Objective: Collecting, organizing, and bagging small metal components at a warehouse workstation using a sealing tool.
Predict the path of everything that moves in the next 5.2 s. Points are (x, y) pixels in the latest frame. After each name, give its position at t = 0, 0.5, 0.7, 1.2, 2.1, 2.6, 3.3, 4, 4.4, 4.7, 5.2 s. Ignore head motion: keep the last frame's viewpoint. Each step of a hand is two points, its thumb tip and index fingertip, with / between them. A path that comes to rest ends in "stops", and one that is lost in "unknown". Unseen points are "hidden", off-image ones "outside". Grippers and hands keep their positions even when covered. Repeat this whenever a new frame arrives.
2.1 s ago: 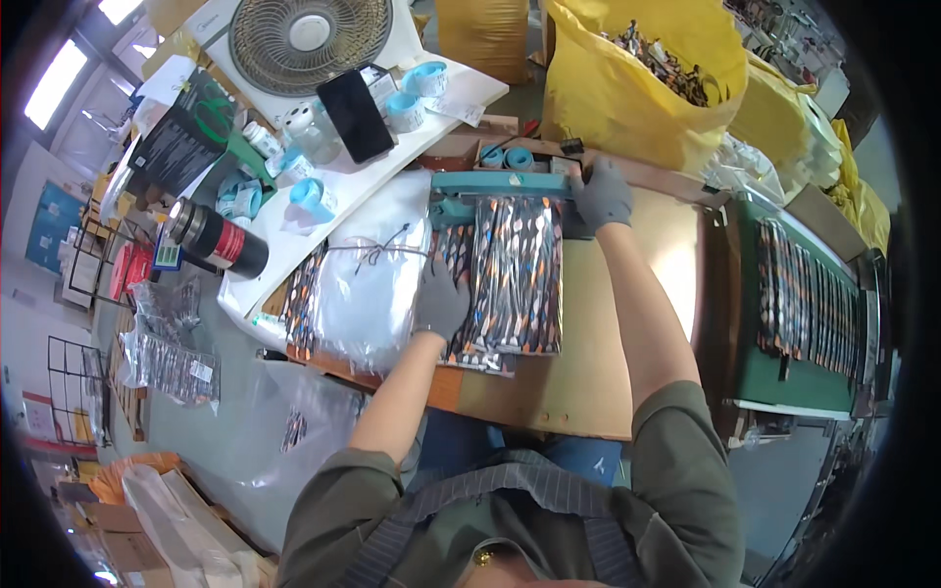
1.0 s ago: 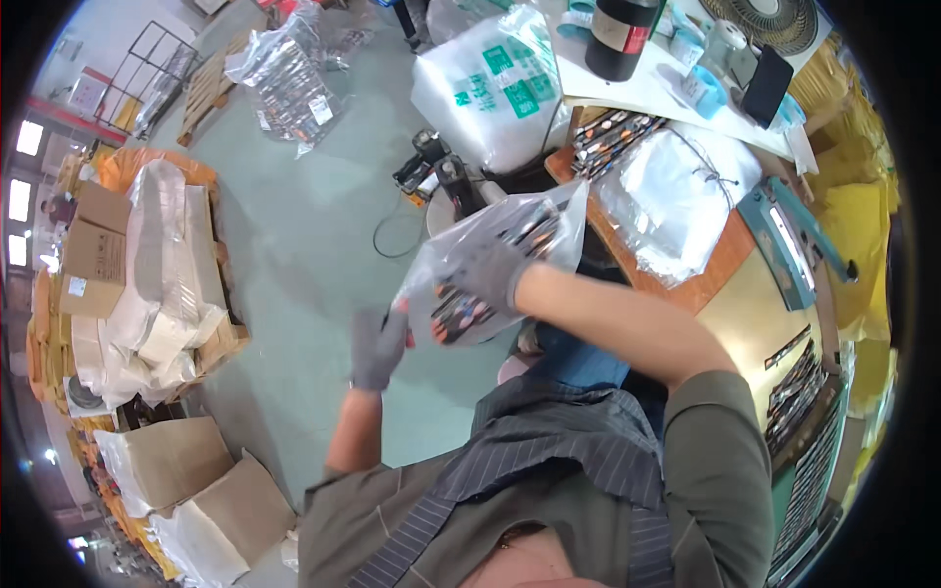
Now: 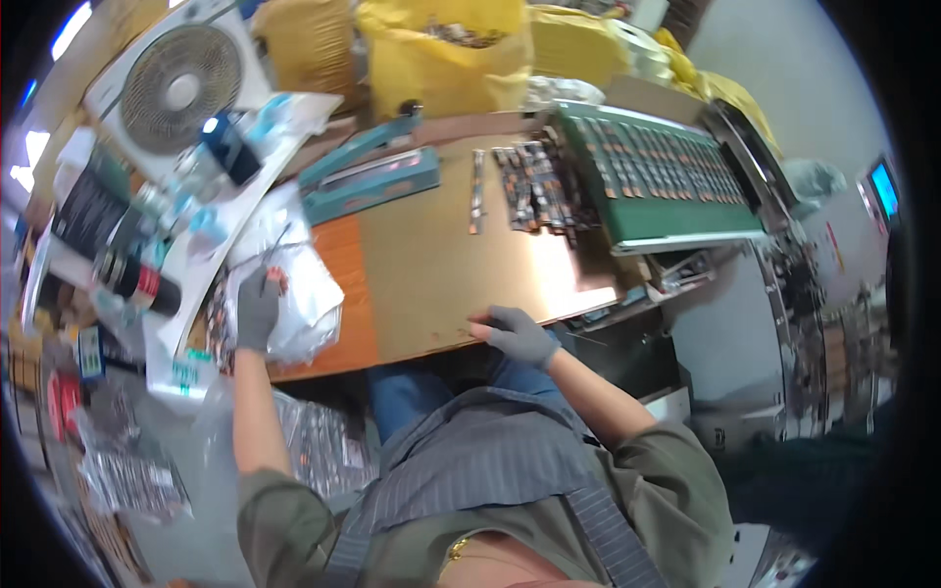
small clear plastic bag: (287, 294) (459, 304) (457, 252) (394, 256) (425, 227) (359, 180) (408, 259) (452, 328) (469, 192) (466, 201) (413, 233)
bundle of patterned wrapped sticks: (541, 187) (541, 187) (541, 187) (541, 187) (502, 203) (447, 189) (488, 356) (469, 349) (470, 189) (466, 198) (413, 232)
left hand: (281, 274)/(285, 289) (438, 276)/(456, 285) (397, 246)/(395, 216) (458, 251)/(439, 231) (485, 175)/(471, 190) (458, 235)/(421, 178) (427, 259)/(417, 234) (464, 371)/(460, 370) (411, 216)/(399, 222) (420, 168)/(418, 171) (428, 169)/(418, 138)
right hand: (470, 333)/(464, 323) (459, 279)/(466, 280) (518, 255)/(522, 224) (683, 183)/(710, 189) (496, 175)/(516, 181) (463, 228)/(452, 173) (446, 273)/(430, 267) (483, 345)/(487, 346) (524, 145)/(519, 143) (528, 144)/(526, 144) (454, 166)/(472, 179)

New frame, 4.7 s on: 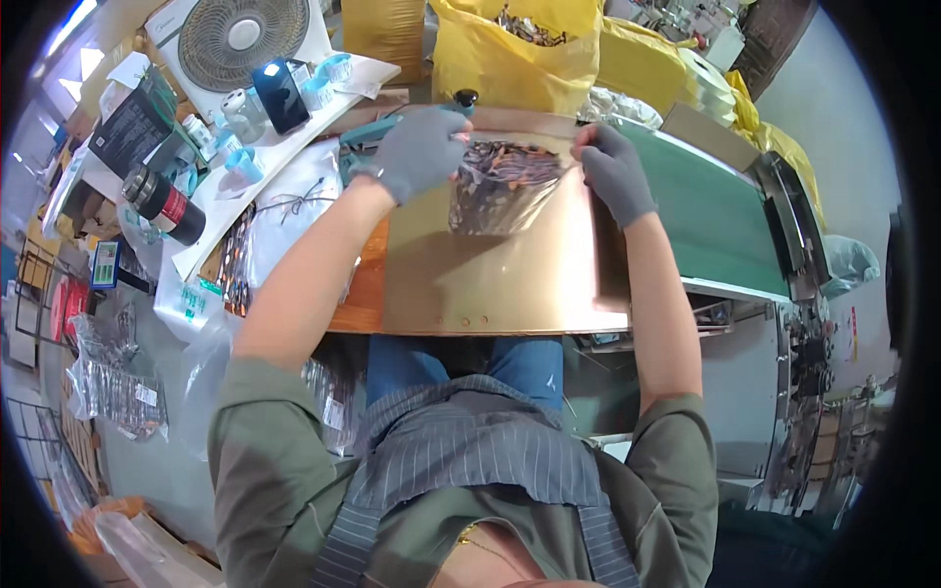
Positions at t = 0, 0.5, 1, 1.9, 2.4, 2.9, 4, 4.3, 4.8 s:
teal heat sealer: (375, 135) (375, 135) (375, 135) (405, 152) (412, 147) stops
small clear plastic bag: (504, 188) (441, 206) (438, 227) (419, 208) (383, 233) stops
bundle of patterned wrapped sticks: (504, 185) (441, 206) (438, 235) (419, 211) (384, 235) stops
small clear plastic bag: hidden hidden hidden hidden (320, 256) (297, 247) (421, 239) (407, 219) (388, 212)
left hand: (466, 147)/(464, 150) (468, 147)/(467, 115) (433, 201)/(431, 210) (403, 183)/(405, 188) (338, 214)/(322, 211) (305, 232)/(313, 232) (497, 239)/(486, 219) (470, 218)/(447, 199) (454, 210)/(435, 196)
right hand: (580, 147)/(578, 146) (499, 151)/(515, 168) (489, 98)/(501, 105) (460, 116)/(470, 122) (515, 298)/(529, 268) (520, 273)/(520, 263) (483, 312)/(495, 279) (489, 318)/(507, 285) (482, 314)/(499, 281)

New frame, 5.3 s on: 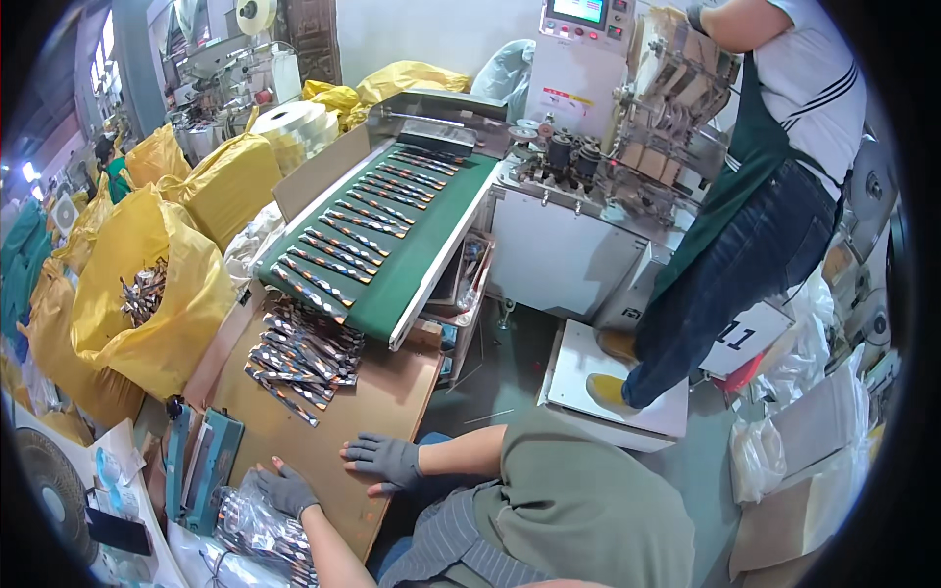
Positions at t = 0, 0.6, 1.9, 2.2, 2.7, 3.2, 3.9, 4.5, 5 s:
small clear plastic bag: (256, 512) hidden (253, 509) (252, 508) (260, 513) (280, 445) (217, 487) (302, 507) (287, 485)
bundle of patterned wrapped sticks: (306, 353) (306, 353) (306, 353) (306, 353) (306, 353) (246, 340) (156, 472) outside (486, 543)

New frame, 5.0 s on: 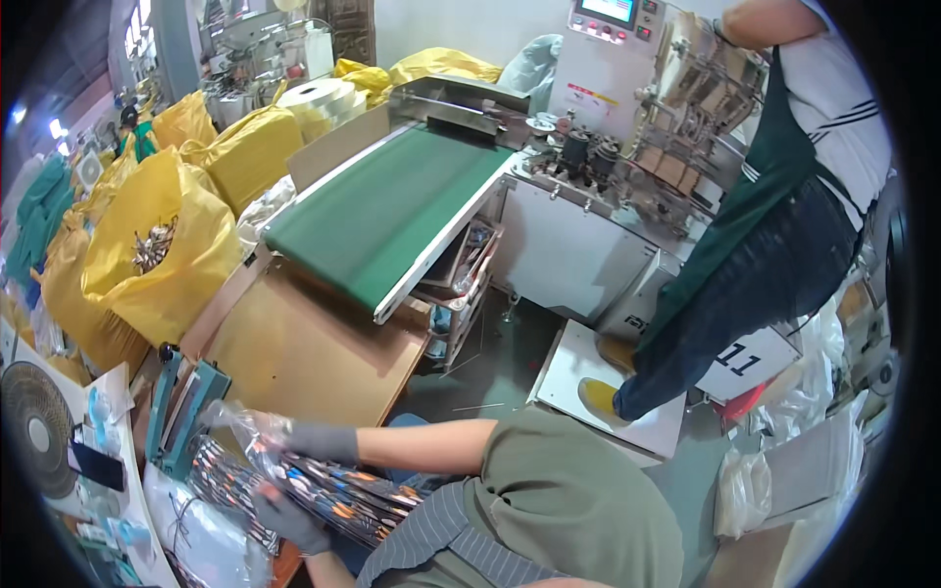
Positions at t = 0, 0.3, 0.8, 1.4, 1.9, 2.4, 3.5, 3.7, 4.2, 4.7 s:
teal heat sealer: (182, 412) (182, 412) (182, 412) (182, 412) (182, 412) (165, 424) (177, 409) stops
small clear plastic bag: (232, 492) (232, 492) (232, 492) (232, 492) (232, 492) (232, 492) (259, 504) (261, 528) outside outside
bundle of patterned wrapped sticks: (232, 492) (232, 492) (232, 492) (232, 492) (232, 492) (232, 492) (257, 504) (259, 529) outside outside
small clear plastic bag: (250, 434) (339, 469) (231, 379) (225, 442) (226, 448) (228, 443) (253, 455) (248, 479) outside outside
bundle of patterned wrapped sticks: (346, 497) (352, 480) (232, 378) (240, 434) (248, 450) (244, 445) (263, 459) (262, 474) outside outside
left hand: (264, 486)/(274, 492) (362, 505)/(358, 514) (198, 394)/(204, 399) (195, 408)/(201, 398) (212, 438)/(212, 436) (201, 432)/(208, 436) (229, 464)/(245, 472) (241, 512)/(244, 514) outside outside
right hand: (259, 439)/(246, 442) (388, 484)/(381, 466) (241, 332)/(240, 321) (223, 384)/(218, 367) (174, 403)/(190, 398) (129, 372)/(133, 354) (265, 457)/(266, 449) (266, 476)/(250, 478) outside outside

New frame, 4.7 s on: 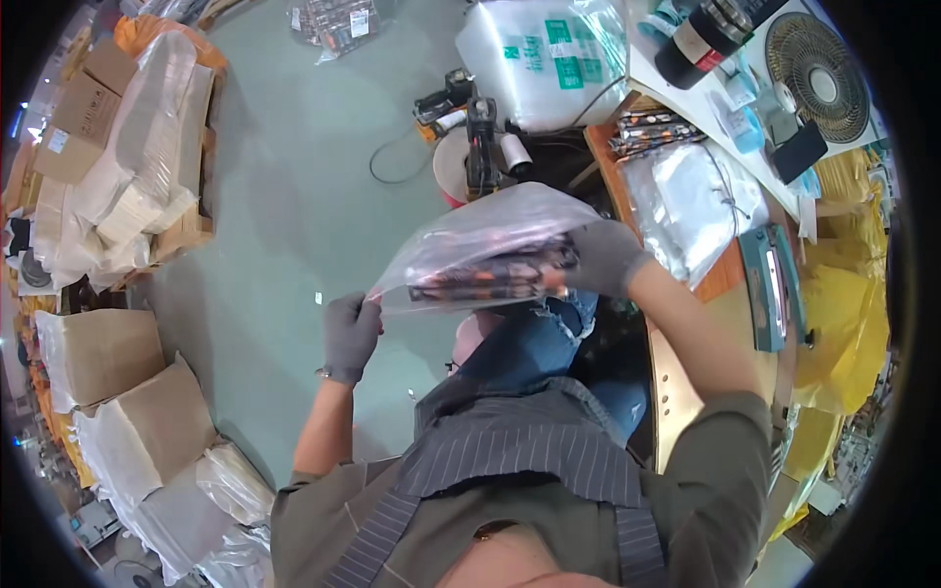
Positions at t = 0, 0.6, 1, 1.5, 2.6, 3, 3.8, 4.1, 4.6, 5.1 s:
large clear plastic sack: (485, 253) (467, 246) (471, 236) (482, 248) (373, 311) (375, 303) (368, 295) (384, 281) (359, 291) (359, 291)
small clear plastic bag: (493, 282) (445, 263) hidden hidden hidden hidden hidden hidden hidden hidden
bundle of patterned wrapped sticks: (493, 282) (445, 263) hidden hidden hidden hidden hidden hidden hidden hidden
small clear plastic bag: (493, 272) (440, 259) hidden hidden hidden hidden hidden hidden hidden hidden
bundle of patterned wrapped sticks: (493, 272) (440, 259) hidden hidden hidden hidden hidden hidden hidden hidden
orange and black bag stitcher: (484, 147) (484, 147) (484, 147) (484, 147) (484, 147) (485, 164) (548, 204) (569, 236) (585, 237) (495, 163)
left hand: (375, 289)/(377, 319) (383, 275)/(388, 303) (366, 262)/(373, 281) (357, 279)/(364, 301) (407, 274)/(392, 254) (416, 259)/(403, 249) (406, 224)/(404, 217) (460, 208)/(461, 185) (449, 129)/(426, 104) (483, 297)/(481, 269)
right hand: (551, 275)/(574, 242) (499, 246)/(489, 226) (499, 272)/(491, 240) (579, 207)/(574, 202) (451, 171)/(452, 160) (484, 161)/(494, 167) (548, 202)/(560, 208) (576, 238)/(587, 246) (592, 254)/(599, 251) (492, 163)/(499, 168)

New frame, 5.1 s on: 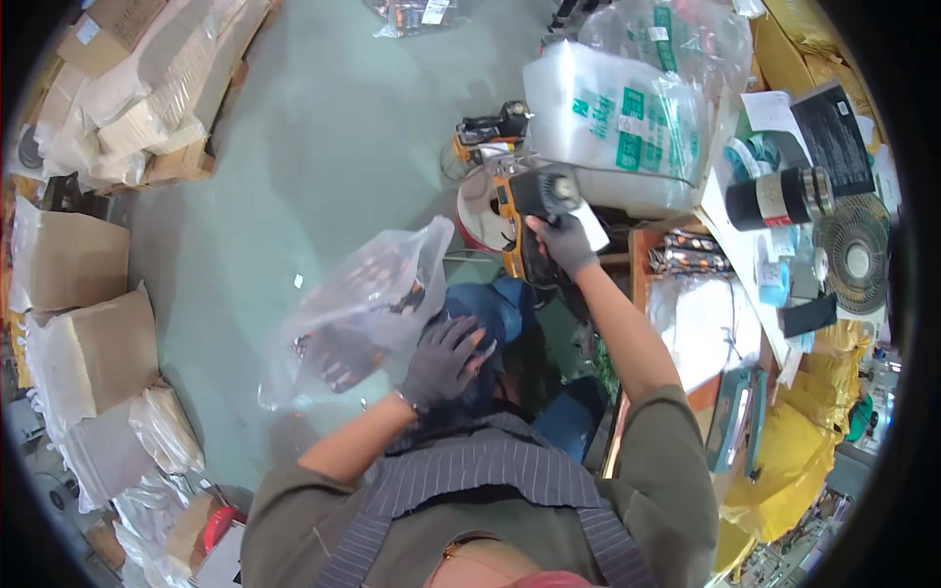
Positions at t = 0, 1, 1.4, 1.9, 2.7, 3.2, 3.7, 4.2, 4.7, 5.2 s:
large clear plastic sack: (360, 312) (360, 312) (360, 312) (360, 312) (360, 312) (360, 312) (360, 312) (360, 312) (396, 341) (417, 400)
bundle of patterned wrapped sticks: hidden (642, 511) (650, 498) (697, 498) (603, 520) (593, 523) (601, 514) (705, 418) (705, 418) hidden
small clear plastic bag: hidden hidden hidden hidden (694, 386) (688, 475) (614, 509) (707, 419) (707, 419) hidden
orange and black bag stitcher: (532, 220) (521, 204) (521, 204) (521, 204) (521, 204) (521, 204) (521, 204) (521, 204) (516, 229) (670, 433)
left hand: (478, 361)/(486, 334) (656, 487)/(669, 467) (684, 487)/(667, 484) (670, 524)/(724, 476) (694, 443)/(691, 432) (705, 497)/(698, 487) (561, 549)/(563, 534) (532, 363)/(532, 347) (506, 352)/(502, 339) (642, 371)/(653, 316)
right hand: (531, 222)/(535, 227) (675, 524)/(675, 543) (680, 503)/(663, 506) (697, 531)/(735, 502) (669, 505)/(669, 481) (667, 518)/(678, 484) (587, 528)/(581, 503) (603, 286)/(610, 267) (511, 238)/(522, 224) (640, 470)/(683, 440)

